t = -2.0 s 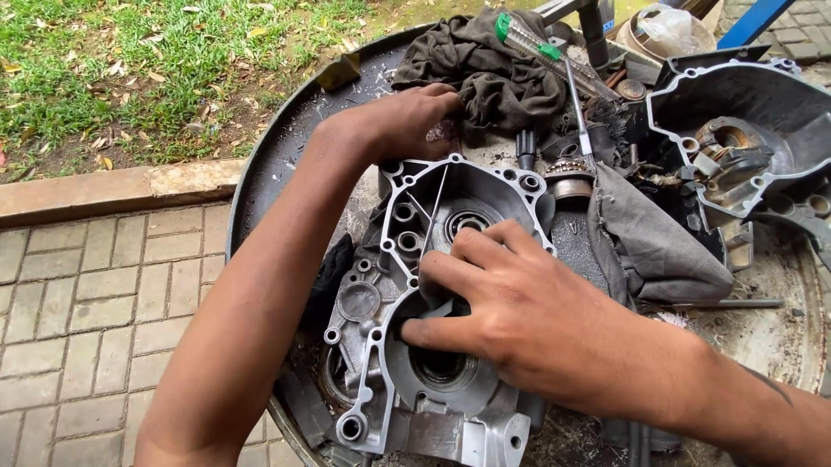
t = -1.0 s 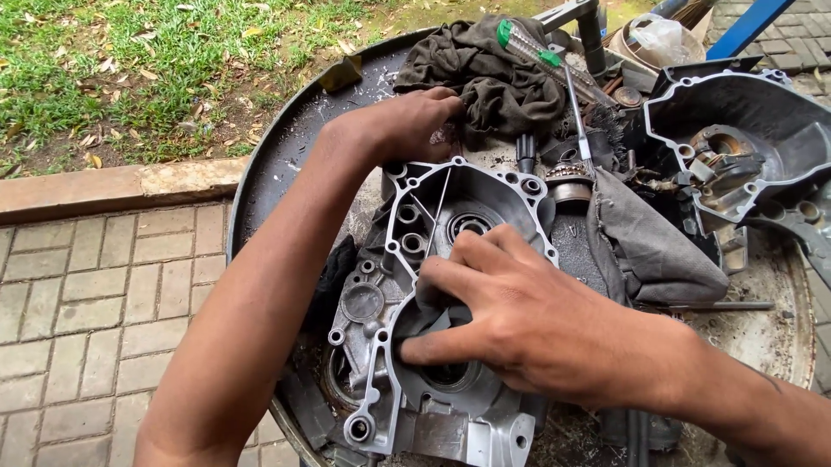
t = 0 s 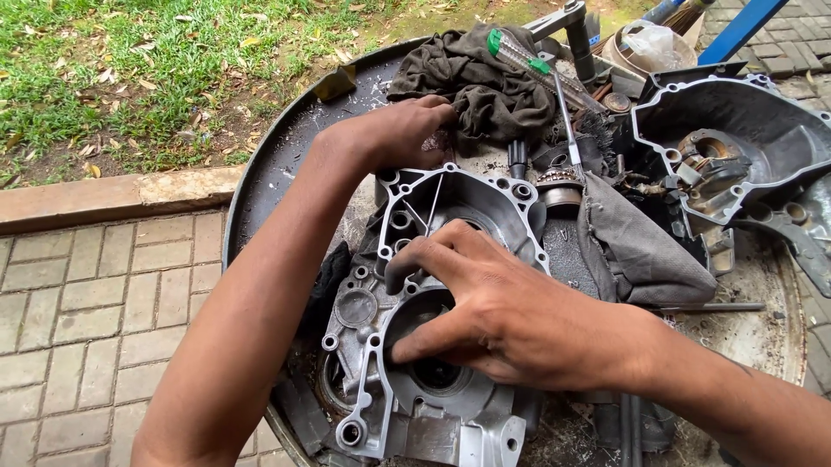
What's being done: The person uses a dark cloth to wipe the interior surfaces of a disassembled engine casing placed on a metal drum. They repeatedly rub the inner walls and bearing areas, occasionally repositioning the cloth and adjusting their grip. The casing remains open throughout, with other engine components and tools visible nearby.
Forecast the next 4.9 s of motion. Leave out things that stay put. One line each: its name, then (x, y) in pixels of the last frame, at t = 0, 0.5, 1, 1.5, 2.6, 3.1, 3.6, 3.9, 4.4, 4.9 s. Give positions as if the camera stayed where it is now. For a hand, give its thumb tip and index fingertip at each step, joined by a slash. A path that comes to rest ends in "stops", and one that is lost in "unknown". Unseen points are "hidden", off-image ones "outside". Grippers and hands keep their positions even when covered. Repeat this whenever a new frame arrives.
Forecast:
small dark gray wiping cloth: (396, 357) (398, 349) (401, 330) hidden hidden hidden hidden hidden hidden (427, 323)
left hand: (445, 160)/(451, 126) (447, 161)/(454, 122) (444, 162)/(452, 127) (445, 160)/(455, 112) stops
right hand: (427, 351)/(396, 362) (430, 354)/(389, 352) (423, 339)/(398, 333) (420, 360)/(386, 361) (440, 366)/(389, 366) (440, 359)/(389, 352) (451, 346)/(413, 333) (450, 342)/(407, 326) (430, 422)/(408, 410) (465, 345)/(417, 324)

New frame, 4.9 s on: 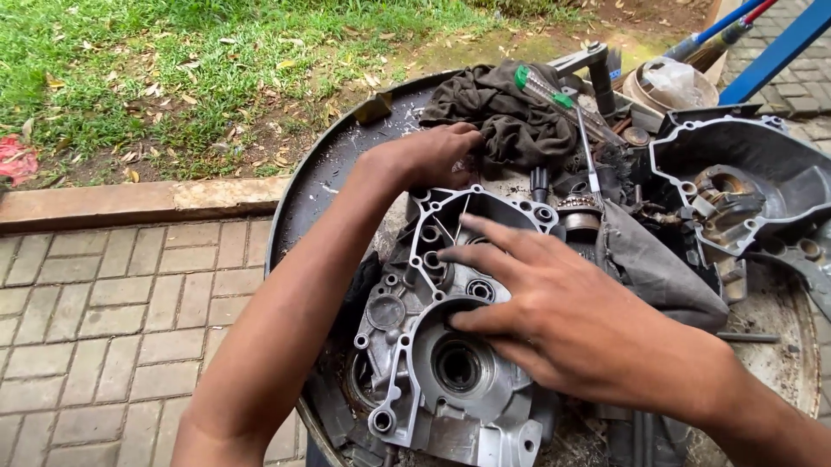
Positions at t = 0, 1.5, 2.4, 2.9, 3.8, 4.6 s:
small dark gray wiping cloth: (457, 327) (475, 325) (433, 349) (449, 329) (472, 329) (446, 335)
right hand: (491, 350)/(447, 327) (494, 365)/(463, 329) (464, 426)/(432, 363) (477, 362)/(438, 334) (482, 380)/(454, 328) (469, 354)/(447, 339)

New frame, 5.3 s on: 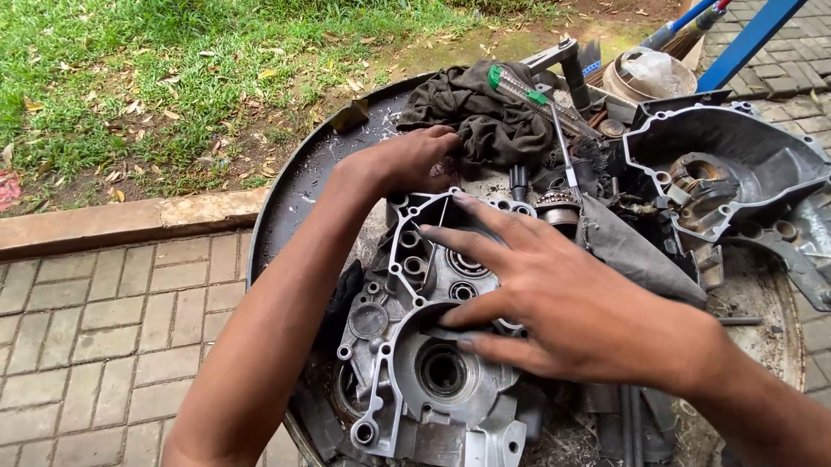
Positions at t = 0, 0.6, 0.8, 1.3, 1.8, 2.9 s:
small dark gray wiping cloth: (447, 331) (415, 355) (449, 330) (443, 331) (444, 329) (423, 340)
right hand: (463, 355)/(441, 331) (436, 422)/(417, 372) (459, 356)/(448, 333) (455, 354)/(436, 330) (456, 359)/(430, 328) (444, 411)/(414, 348)

